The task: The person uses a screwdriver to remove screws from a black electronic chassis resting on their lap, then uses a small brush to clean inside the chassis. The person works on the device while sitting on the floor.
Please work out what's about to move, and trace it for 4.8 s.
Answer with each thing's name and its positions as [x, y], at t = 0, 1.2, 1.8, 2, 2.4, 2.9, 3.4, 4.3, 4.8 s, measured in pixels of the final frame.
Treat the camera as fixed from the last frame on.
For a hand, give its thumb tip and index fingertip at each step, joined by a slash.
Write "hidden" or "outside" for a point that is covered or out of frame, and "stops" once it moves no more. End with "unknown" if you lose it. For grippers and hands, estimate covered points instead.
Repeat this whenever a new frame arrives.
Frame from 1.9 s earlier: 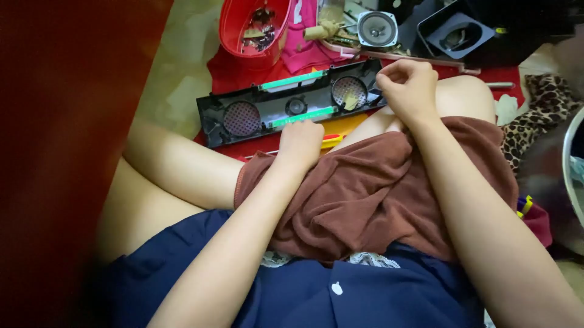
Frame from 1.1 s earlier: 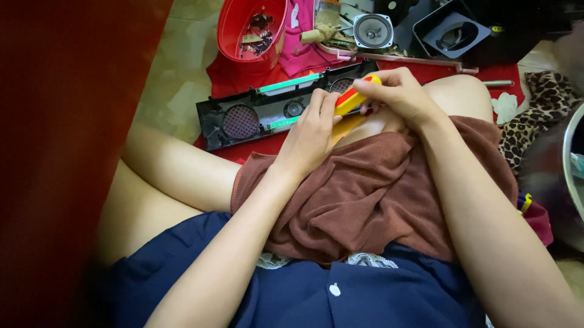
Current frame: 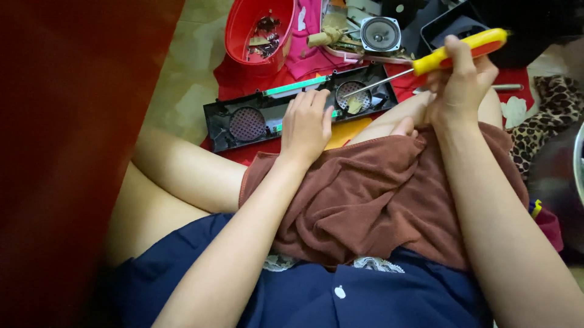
yellow and red screwdriver: [427, 64] [396, 76] [371, 70] [371, 74] [363, 85] [371, 86] [369, 84] [372, 88] [372, 90]
left hand: [329, 111]/[327, 92] [338, 117]/[337, 112] [338, 120]/[337, 114] [338, 119]/[337, 115] [338, 120]/[336, 116] [337, 120]/[336, 115] [338, 119]/[336, 114] [341, 117]/[306, 77] [346, 128]/[309, 78]
right hand: [457, 41]/[455, 48] [402, 58]/[409, 58] [351, 68]/[382, 27] [379, 61]/[375, 53] [361, 67]/[378, 47] [369, 79]/[414, 56] [366, 86]/[395, 47] [375, 85]/[405, 62] [370, 70]/[410, 63]

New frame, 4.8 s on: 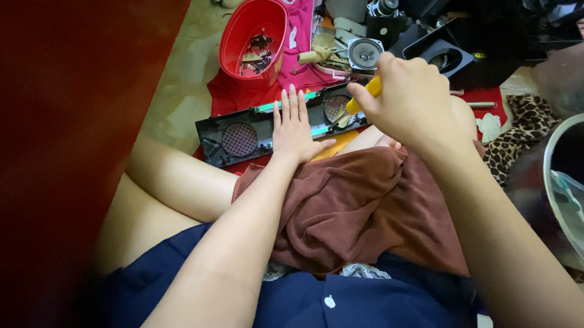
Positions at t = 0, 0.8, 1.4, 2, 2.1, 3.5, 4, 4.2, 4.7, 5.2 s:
left hand: [333, 139]/[297, 92] [329, 144]/[298, 90] [328, 146]/[298, 89] [325, 148]/[298, 91] [324, 149]/[298, 92] [324, 150]/[300, 92] stops
right hand: [354, 85]/[390, 80] [373, 107]/[366, 79] [368, 102]/[369, 77] [359, 101]/[379, 76] [358, 106]/[370, 86] [366, 106]/[385, 93] [370, 111]/[374, 92] [370, 105]/[387, 92] [367, 104]/[393, 89] [365, 93]/[398, 96]

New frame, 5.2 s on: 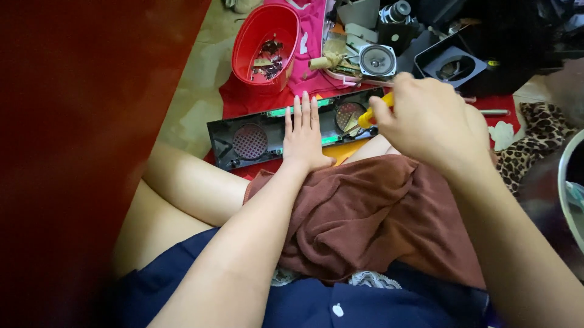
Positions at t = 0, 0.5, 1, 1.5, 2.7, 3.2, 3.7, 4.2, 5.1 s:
yellow and red screwdriver: [369, 117] [366, 120] [365, 123] [362, 123] [376, 123] [365, 125] [374, 120] [368, 119] [397, 111]
right hand: [378, 100]/[411, 103] [374, 128]/[388, 110] [366, 105]/[407, 122] [370, 129]/[372, 118] [383, 116]/[398, 97] [370, 130]/[374, 111] [375, 131]/[379, 98] [370, 108]/[396, 106] [422, 85]/[430, 97]

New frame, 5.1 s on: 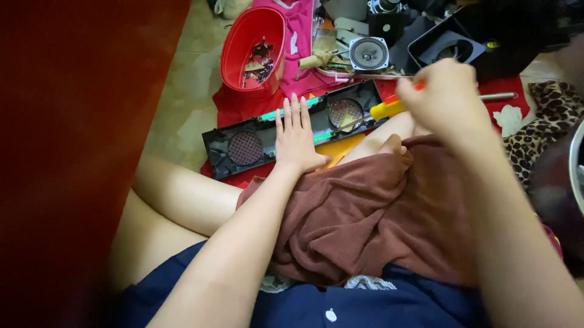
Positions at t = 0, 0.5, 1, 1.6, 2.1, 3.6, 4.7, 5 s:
yellow and red screwdriver: [383, 110] [418, 67] [419, 65] [417, 67] [396, 80] [268, 135] [265, 138] [263, 142]
left hand: [327, 156]/[299, 98] [327, 150]/[296, 94] [340, 151]/[334, 125] [334, 148]/[335, 125] [270, 157]/[260, 144] [250, 144]/[259, 145] [258, 145]/[266, 144] [257, 144]/[265, 144]
right hand: [406, 82]/[418, 94] [461, 68]/[449, 73] [464, 58]/[459, 69] [459, 58]/[455, 71] [434, 69]/[438, 75] [265, 122]/[276, 117] [258, 134]/[289, 114] [263, 136]/[280, 118]

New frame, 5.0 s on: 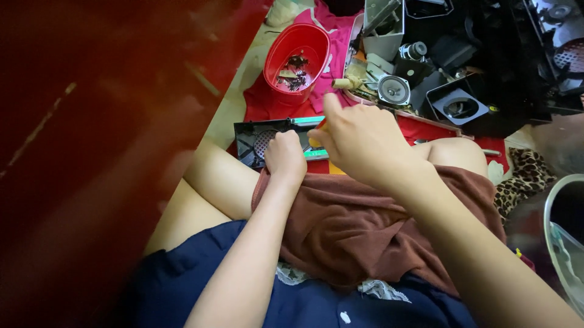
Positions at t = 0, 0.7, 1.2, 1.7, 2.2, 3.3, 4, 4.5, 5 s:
yellow and red screwdriver: [317, 138] [314, 138] [317, 138] [319, 139] [321, 139] [322, 142] [330, 139] [330, 142] [325, 146]
left hand: [288, 144]/[292, 146] [288, 145]/[293, 147] [289, 149]/[294, 148] [289, 149]/[295, 150] [291, 151]/[294, 149] [305, 158]/[299, 149] [305, 158]/[300, 152] [306, 161]/[302, 155] [306, 165]/[301, 158]
right hand: [319, 133]/[338, 120] [312, 124]/[341, 117] [318, 125]/[344, 121] [315, 139]/[341, 117] [328, 139]/[336, 116] [326, 122]/[350, 122] [331, 132]/[352, 120] [332, 133]/[361, 126] [323, 120]/[355, 133]

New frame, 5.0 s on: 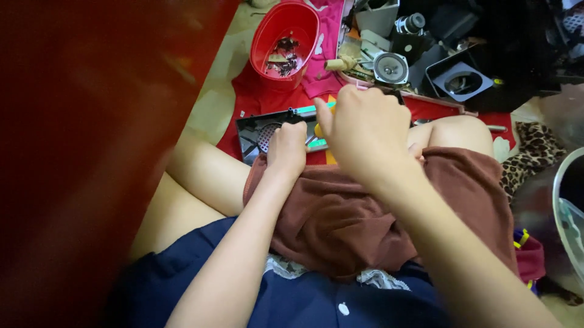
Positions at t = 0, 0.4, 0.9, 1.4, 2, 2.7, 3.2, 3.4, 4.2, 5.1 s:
yellow and red screwdriver: [320, 130] [332, 127] [334, 134] [345, 135] [332, 136] [431, 112] [433, 110] [429, 110] [427, 112] [425, 114]
long black plastic speaker chassis: [315, 129] [314, 131] [316, 136] [320, 135] [319, 136] [328, 134] [332, 134] [330, 134] [330, 136] [324, 137]
left hand: [305, 151]/[299, 144] [305, 148]/[301, 143] [307, 154]/[304, 148] [306, 153]/[304, 148] [304, 157]/[306, 151] [300, 146]/[297, 142] [306, 154]/[306, 153] [304, 152]/[303, 152] [323, 150]/[310, 145] [325, 155]/[322, 147]
right hand: [316, 103]/[351, 115] [345, 130]/[345, 116] [342, 136]/[349, 115] [354, 113]/[388, 130] [334, 136]/[352, 122] [475, 126]/[451, 123] [478, 124]/[461, 120] [474, 124]/[454, 123] [471, 122]/[454, 127] [473, 119]/[447, 122]

